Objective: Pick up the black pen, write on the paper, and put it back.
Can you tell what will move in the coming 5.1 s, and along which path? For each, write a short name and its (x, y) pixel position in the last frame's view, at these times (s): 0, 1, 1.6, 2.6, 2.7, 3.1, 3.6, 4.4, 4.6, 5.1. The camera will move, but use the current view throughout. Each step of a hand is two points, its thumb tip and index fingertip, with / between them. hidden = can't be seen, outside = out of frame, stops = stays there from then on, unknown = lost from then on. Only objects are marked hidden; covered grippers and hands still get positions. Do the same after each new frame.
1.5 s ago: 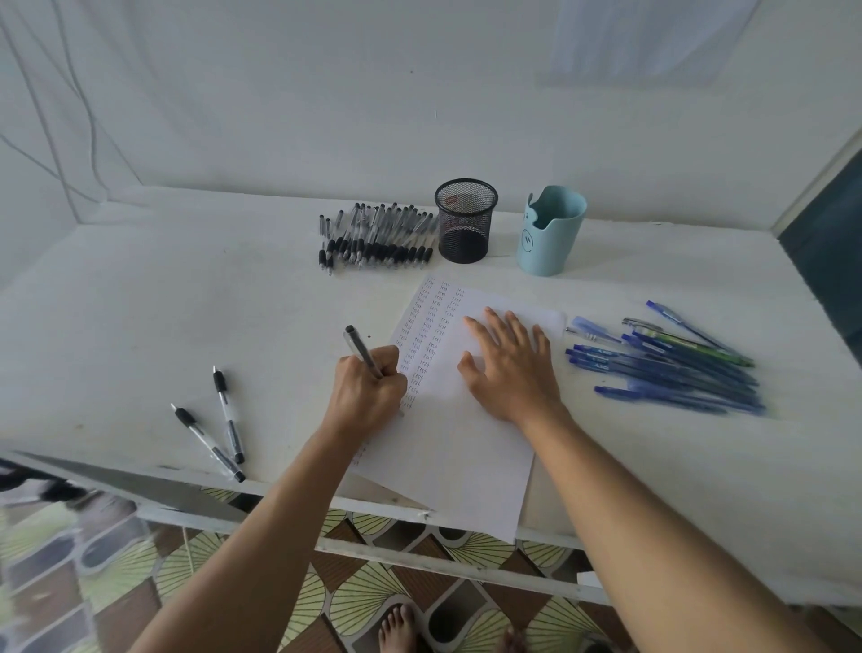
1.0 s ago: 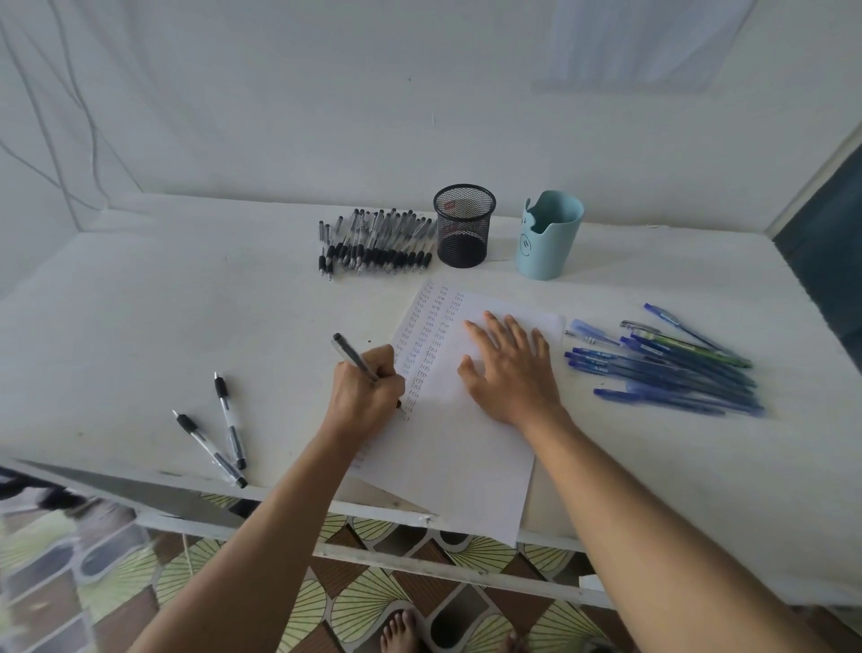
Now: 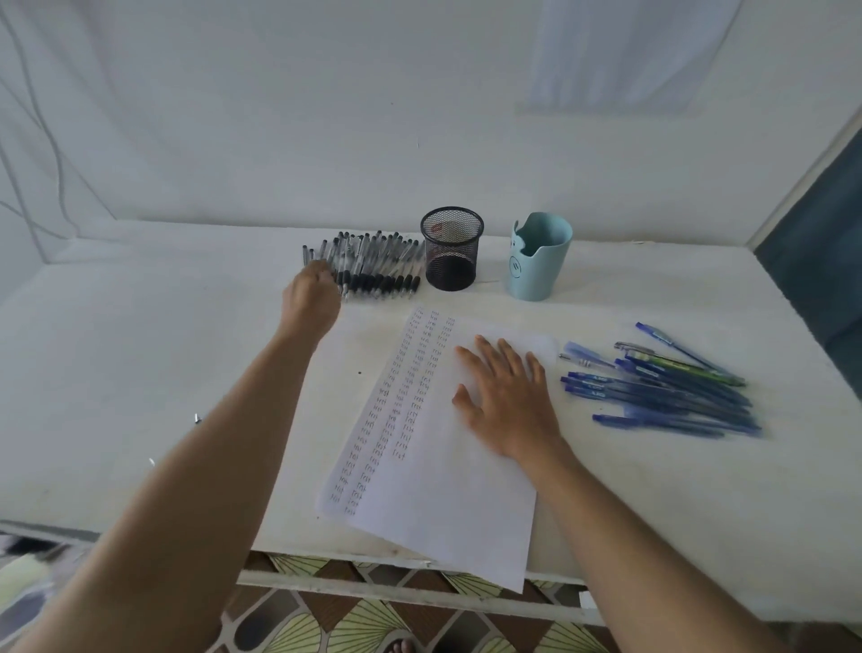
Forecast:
black grip pen: (198, 420) (198, 420) (274, 434) (378, 405) (375, 401) (346, 397) (348, 413) (355, 414) (357, 415) (362, 418)
left hand: (322, 274)/(337, 269) (275, 387)/(272, 375) (239, 401)/(268, 396) (412, 401)/(376, 427) (397, 393)/(369, 420) (348, 356)/(392, 389) (371, 435)/(352, 433) (374, 437)/(359, 435) (377, 438)/(364, 437) (381, 440)/(371, 442)

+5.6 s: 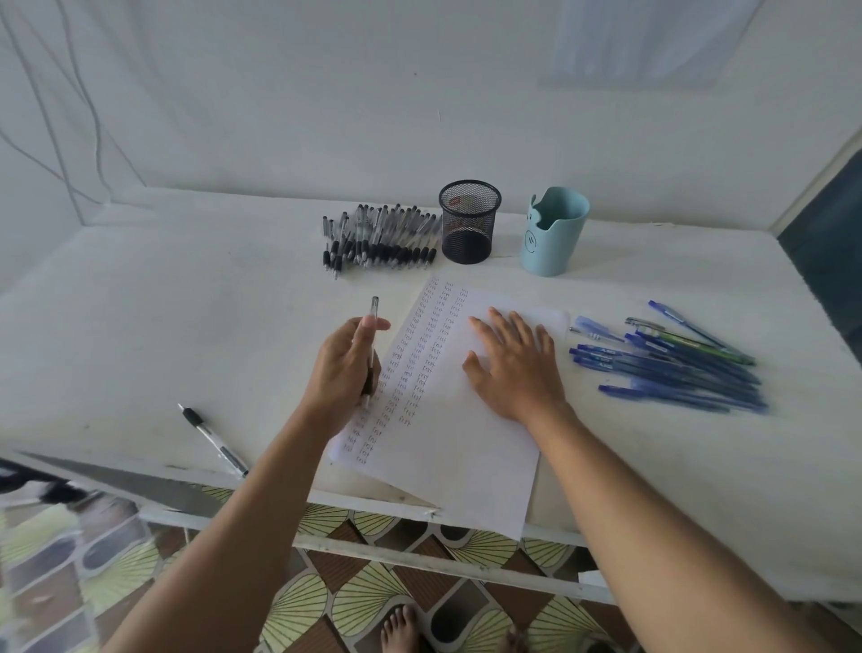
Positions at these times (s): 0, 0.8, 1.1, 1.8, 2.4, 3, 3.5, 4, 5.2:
black grip pen: (370, 350) (344, 223) hidden hidden hidden hidden hidden hidden hidden
black grip pen: (214, 440) (214, 440) (214, 440) (214, 440) (262, 354) (382, 377) (388, 366) (376, 379) (374, 384)
left hand: (374, 315)/(388, 328) (329, 251)/(331, 235) (343, 249)/(365, 245) (234, 372)/(219, 366) (255, 366)/(267, 345) (376, 352)/(406, 334) (411, 354)/(371, 377) (390, 341)/(401, 372) (384, 400)/(369, 395)

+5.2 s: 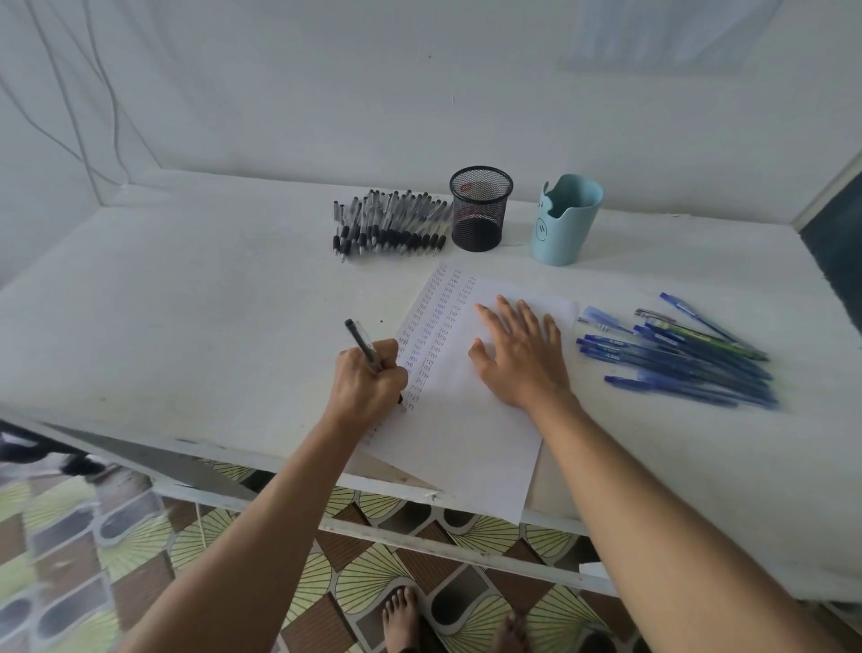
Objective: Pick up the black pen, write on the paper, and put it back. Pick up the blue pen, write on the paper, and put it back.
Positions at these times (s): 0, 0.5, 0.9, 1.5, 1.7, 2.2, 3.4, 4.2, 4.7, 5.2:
black grip pen: (373, 359) (374, 364) (357, 357) (374, 338) (385, 308) (358, 201) hidden hidden hidden hidden
blue pen: (702, 319) (702, 319) (702, 319) (702, 319) (702, 319) (702, 319) (702, 319) (702, 319) (702, 319) (720, 303)
left hand: (389, 383)/(374, 378) (394, 385)/(378, 380) (381, 375)/(370, 376) (372, 307)/(394, 313) (385, 291)/(395, 280) (364, 226)/(377, 225) (470, 343)/(476, 312) (531, 345)/(548, 323) (658, 289)/(676, 286) (686, 291)/(687, 287)
right hand: (478, 338)/(482, 301) (478, 340)/(483, 301) (478, 340)/(483, 304) (479, 341)/(482, 303) (478, 341)/(483, 304) (480, 337)/(481, 301) (495, 362)/(501, 327) (588, 380)/(576, 356) (707, 378)/(727, 347) (696, 374)/(728, 341)

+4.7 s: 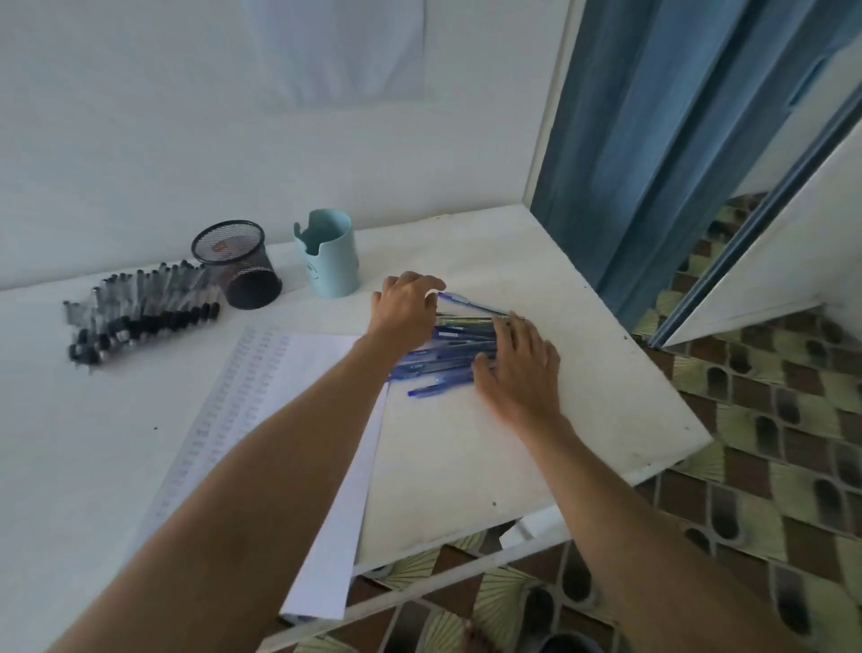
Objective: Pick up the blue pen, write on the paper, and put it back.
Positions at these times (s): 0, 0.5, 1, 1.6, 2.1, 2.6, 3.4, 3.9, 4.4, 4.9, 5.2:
blue pen: (469, 303) (477, 288) (336, 301) (172, 371) (186, 383) (116, 438) (123, 443) (126, 446) (133, 450) (148, 426) (153, 436)
left hand: (428, 291)/(444, 283) (451, 285)/(452, 281) (321, 273)/(323, 277) (180, 319)/(195, 326) (191, 341)/(236, 377) (192, 439)/(154, 451) (160, 466)/(125, 463) (164, 468)/(129, 465) (165, 472)/(132, 467) (154, 387)/(185, 399) (185, 404)/(204, 409)
right hand: (485, 356)/(497, 322) (480, 355)/(495, 317) (400, 404)/(389, 369) (279, 445)/(298, 397) (294, 446)/(328, 415) (301, 434)/(328, 383) stops

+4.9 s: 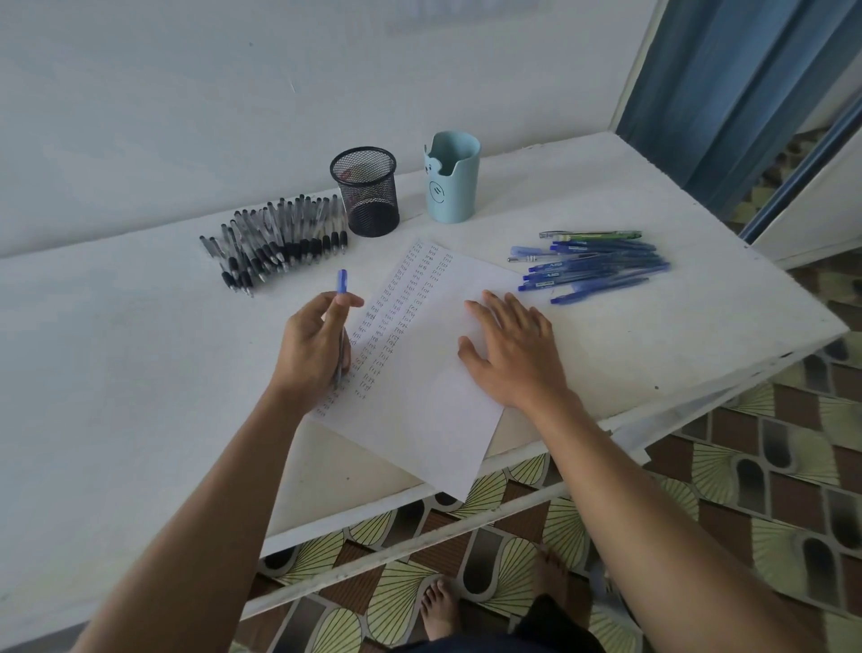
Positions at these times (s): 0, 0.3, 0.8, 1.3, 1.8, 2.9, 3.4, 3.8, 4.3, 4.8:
blue pen: (341, 327) (353, 334) (385, 335) (491, 248) (502, 194) (498, 204) stops
clear silver pen: (587, 233) (587, 233) (587, 233) (587, 233) (587, 233) (517, 218) (441, 242) (397, 266) (397, 288) (338, 269)
clear pen cap: hidden hidden hidden hidden hidden hidden hidden (435, 305) (448, 317) (478, 301)
left hand: (341, 293)/(360, 307) (371, 307)/(385, 313) (396, 323)/(402, 307) (508, 237)/(487, 241) (499, 206)/(484, 201) (473, 203)/(485, 208) (433, 272)/(445, 261) (405, 250)/(441, 271) (424, 278)/(425, 312) (393, 283)/(382, 292)
right hand: (466, 339)/(472, 304) (466, 339)/(474, 301) (506, 327)/(517, 285) (522, 317)/(539, 272) (521, 318)/(539, 275) (520, 319)/(538, 277) (521, 325)/(538, 276) (466, 327)/(469, 294) (444, 308)/(446, 321) (482, 305)/(481, 292)

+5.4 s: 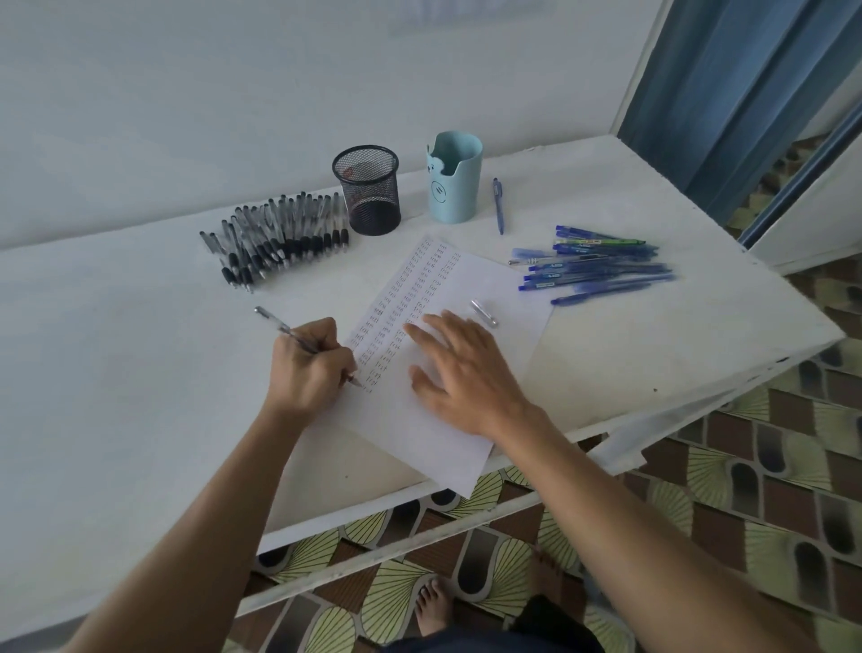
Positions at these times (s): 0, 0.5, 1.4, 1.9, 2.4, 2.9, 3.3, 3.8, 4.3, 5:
clear silver pen: (310, 347) (313, 347) (322, 352) (304, 346) (351, 313) (409, 287) (421, 285) (434, 294) (459, 301) (506, 213)
clear pen cap: (483, 312) (483, 312) (483, 312) (483, 312) (482, 313) (481, 306) (482, 307) (479, 309) (490, 311) (497, 204)
left hand: (351, 364)/(324, 365) (343, 372)/(321, 365) (351, 375)/(331, 369) (355, 345)/(345, 344) (352, 312)/(374, 315) (407, 289)/(409, 297) (419, 288)/(418, 297) (439, 294)/(440, 302) (444, 293)/(404, 237) (485, 235)/(482, 242)
right hand: (415, 368)/(412, 328) (411, 372)/(413, 326) (411, 372)/(413, 327) (406, 371)/(412, 329) (500, 320)/(490, 302) (488, 312)/(490, 304) (489, 313)/(490, 307) (490, 314)/(488, 308) (500, 316)/(497, 307) (626, 280)/(676, 256)

